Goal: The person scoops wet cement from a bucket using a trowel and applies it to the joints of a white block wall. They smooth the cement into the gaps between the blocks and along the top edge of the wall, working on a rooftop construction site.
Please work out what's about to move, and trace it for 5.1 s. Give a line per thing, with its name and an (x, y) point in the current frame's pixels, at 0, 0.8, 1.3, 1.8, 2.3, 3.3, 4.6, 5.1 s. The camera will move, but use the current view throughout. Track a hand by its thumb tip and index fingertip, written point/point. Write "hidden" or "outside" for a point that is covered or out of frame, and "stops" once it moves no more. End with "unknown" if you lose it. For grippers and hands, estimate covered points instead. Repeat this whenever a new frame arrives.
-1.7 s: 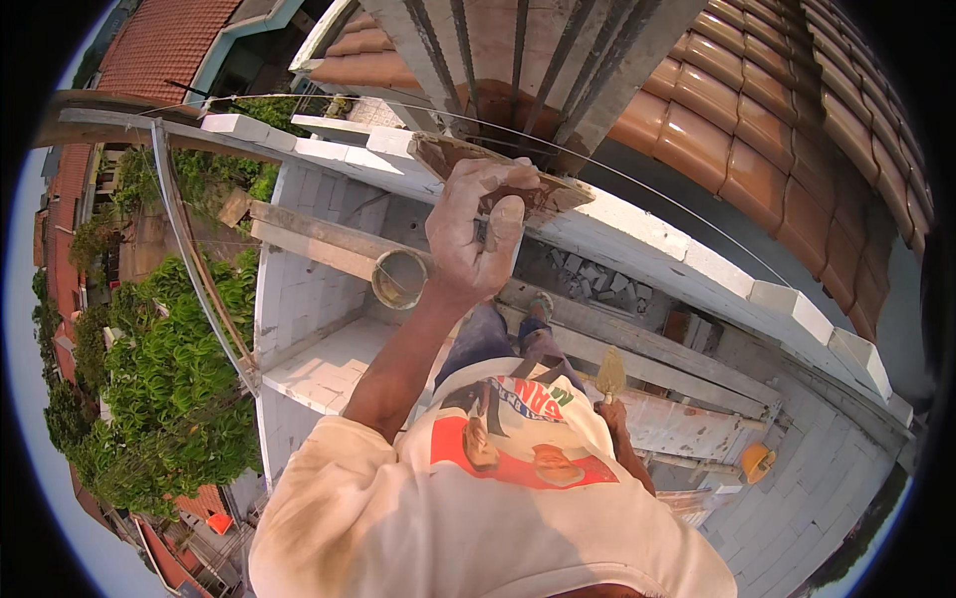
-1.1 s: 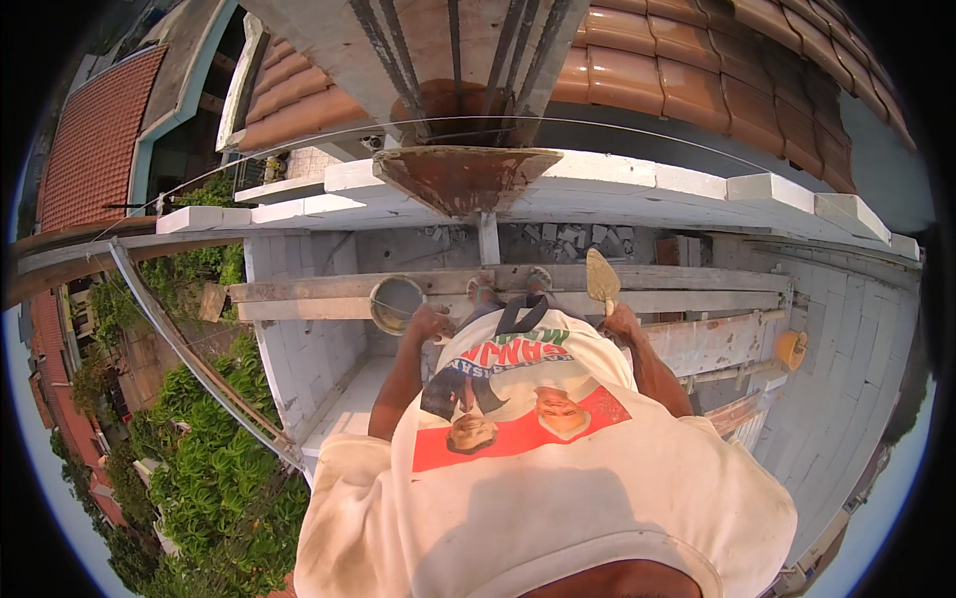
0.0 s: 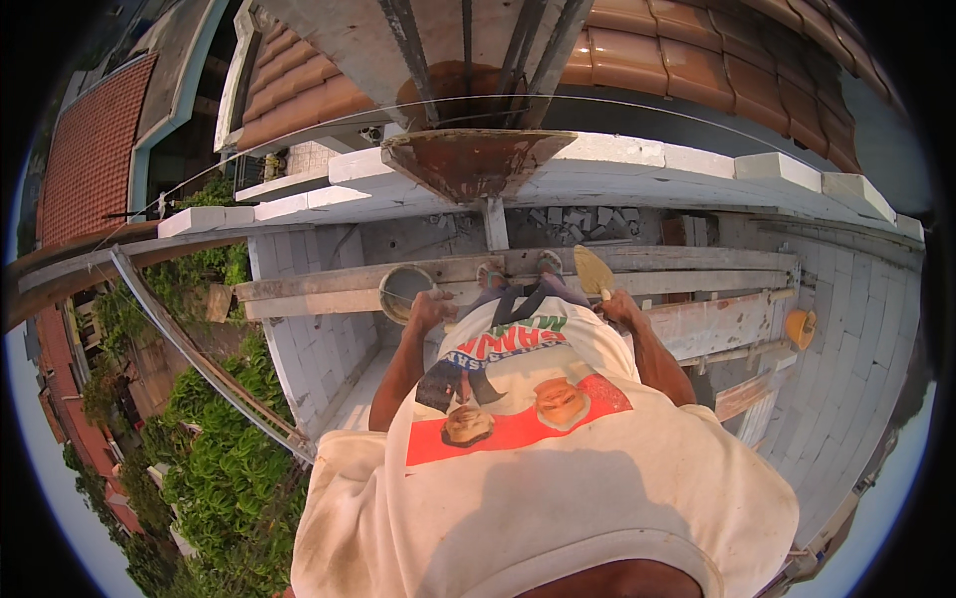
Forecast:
pointed masonry trowel: (595, 275) (595, 279) (602, 281) (597, 286) (573, 300) (568, 263) (628, 342) (633, 343)
left hand: (452, 308)/(449, 297) (451, 309)/(446, 296) (488, 306)/(484, 314) (531, 346)/(494, 337) (516, 360)/(494, 348) (462, 340)/(466, 335) (536, 250)/(533, 230) (546, 270)/(539, 258)
right hand: (596, 307)/(607, 313) (606, 314)/(610, 318) (614, 303)/(615, 307) (611, 316)/(620, 316) (583, 333)/(595, 333) (582, 302)/(592, 300) (606, 361)/(606, 367) (617, 362)/(618, 371)

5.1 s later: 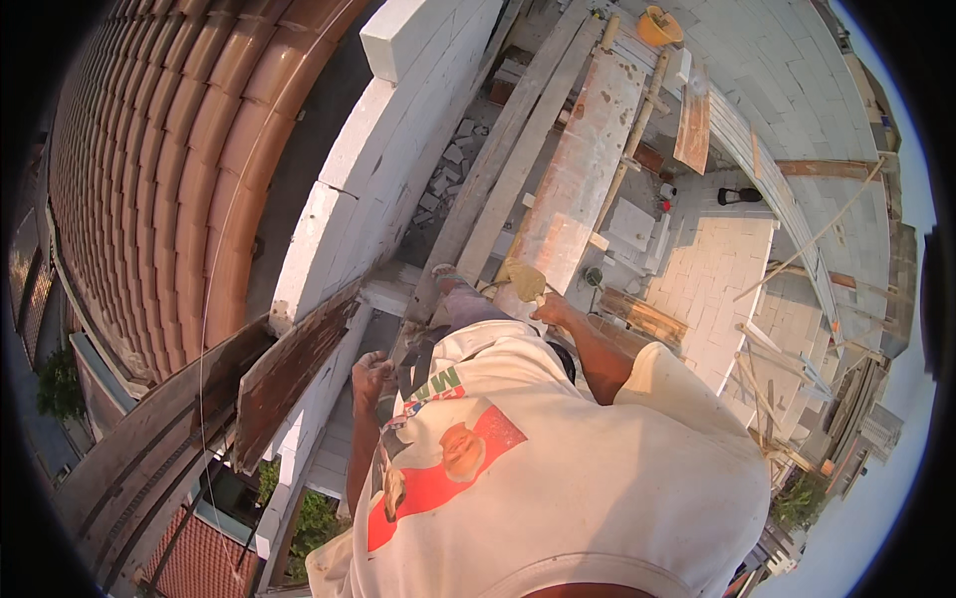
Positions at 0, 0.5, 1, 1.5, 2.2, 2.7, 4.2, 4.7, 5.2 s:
pointed masonry trowel: (527, 284) (505, 251) (389, 275) (357, 358) (365, 314) (360, 337) (345, 275) (307, 325) (406, 290)
left hand: (391, 364)/(385, 355) (436, 398)/(437, 400) (425, 400)/(446, 390) (430, 432)/(430, 416) (492, 324)/(496, 321) (490, 353)/(490, 351) (494, 393)/(497, 389) (493, 406)/(498, 401) (503, 399)/(509, 400)
right hand: (532, 316)/(545, 314) (533, 272)/(539, 264) (425, 268)/(423, 258) (378, 335)/(370, 326) (364, 292)/(356, 287) (375, 309)/(370, 302) (382, 274)/(381, 259) (324, 310)/(319, 302) (451, 302)/(446, 271)

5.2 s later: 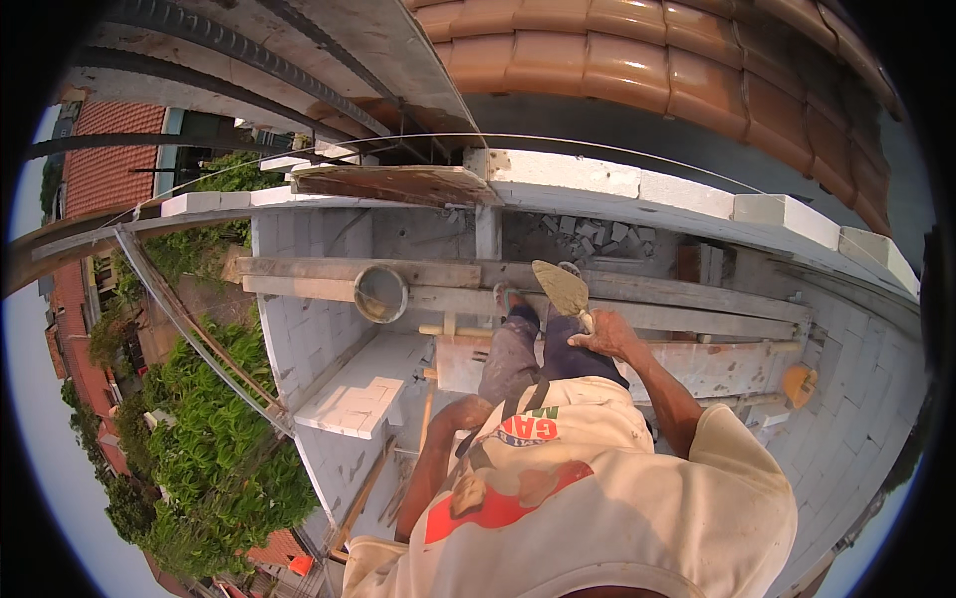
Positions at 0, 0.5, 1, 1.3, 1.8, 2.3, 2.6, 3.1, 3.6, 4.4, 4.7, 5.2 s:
pointed masonry trowel: (563, 290) (593, 354) (577, 316) (540, 267) (503, 261) (496, 249) (495, 248) (494, 239) stops
left hand: (493, 420)/(490, 423) (541, 431)/(529, 437) (571, 363)/(564, 371) (523, 289)/(517, 286) (480, 242)/(476, 234) (482, 225)/(473, 215) (483, 212)/(474, 202) (480, 207)/(476, 195) (485, 214)/(479, 212) (482, 217)/(478, 214) (477, 216)/(473, 212) (483, 211)/(476, 205)
right hand: (573, 342)/(593, 323) (637, 391)/(634, 380) (613, 352)/(612, 338) (570, 290)/(569, 277) (530, 255)/(527, 253) (522, 243)/(518, 240) (522, 239)/(517, 237) (520, 231)/(518, 227) (519, 228)/(512, 224) (519, 228)/(516, 225) (521, 230)/(518, 228) (518, 227)/(511, 224)

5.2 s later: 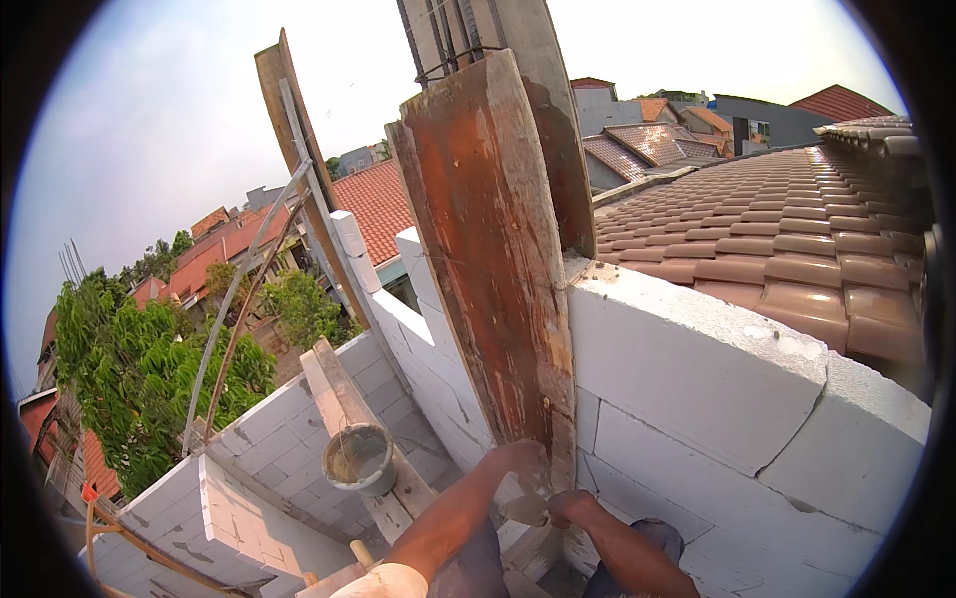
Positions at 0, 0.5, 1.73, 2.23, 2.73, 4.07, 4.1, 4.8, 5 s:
right hand: (567, 520)/(562, 515) (567, 529)/(564, 524) (567, 523)/(564, 518) (567, 530)/(567, 524) (571, 532)/(572, 523) (578, 524)/(578, 520) stops

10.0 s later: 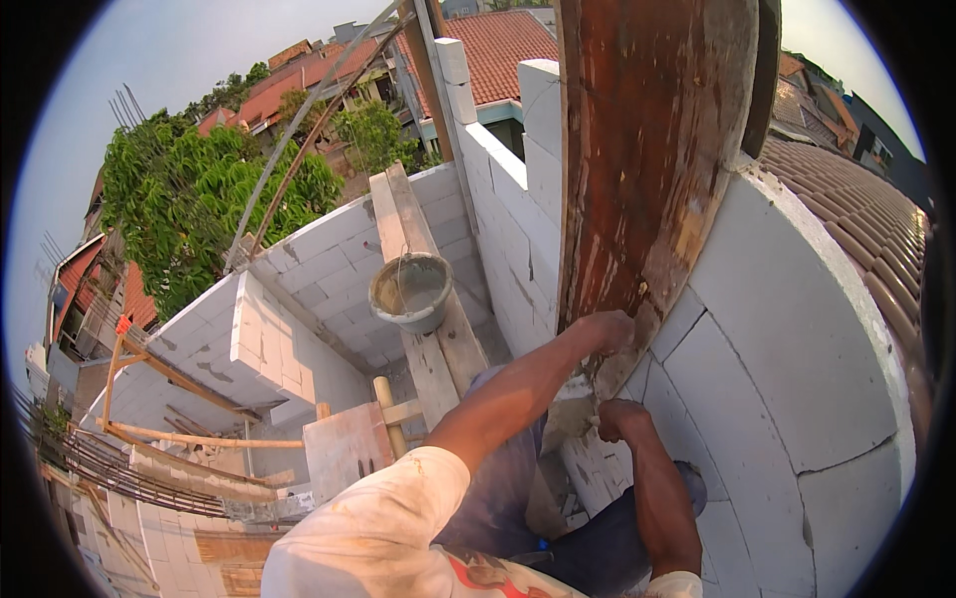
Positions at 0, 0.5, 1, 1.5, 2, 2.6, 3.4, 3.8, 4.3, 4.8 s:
pointed masonry trowel: (571, 417) (571, 417) (572, 414) (571, 420) (570, 425) (566, 402) (520, 417) (518, 409) (521, 413) (516, 419)
left hand: (613, 349)/(613, 345) (605, 349)/(610, 346) (609, 347)/(612, 342) (610, 349)/(611, 345) (607, 352)/(609, 349) (596, 368)/(601, 360) (534, 410)/(538, 400) (521, 395)/(521, 381) (517, 387)/(512, 376) (526, 378)/(528, 368)
right hand: (611, 435)/(612, 433) (613, 432)/(613, 428) (609, 433)/(610, 422) (610, 437)/(612, 435) (610, 439)/(610, 438) (600, 416)/(600, 413) (558, 413)/(557, 405) (552, 413)/(551, 402) (552, 409)/(553, 407) (563, 418)/(557, 414)

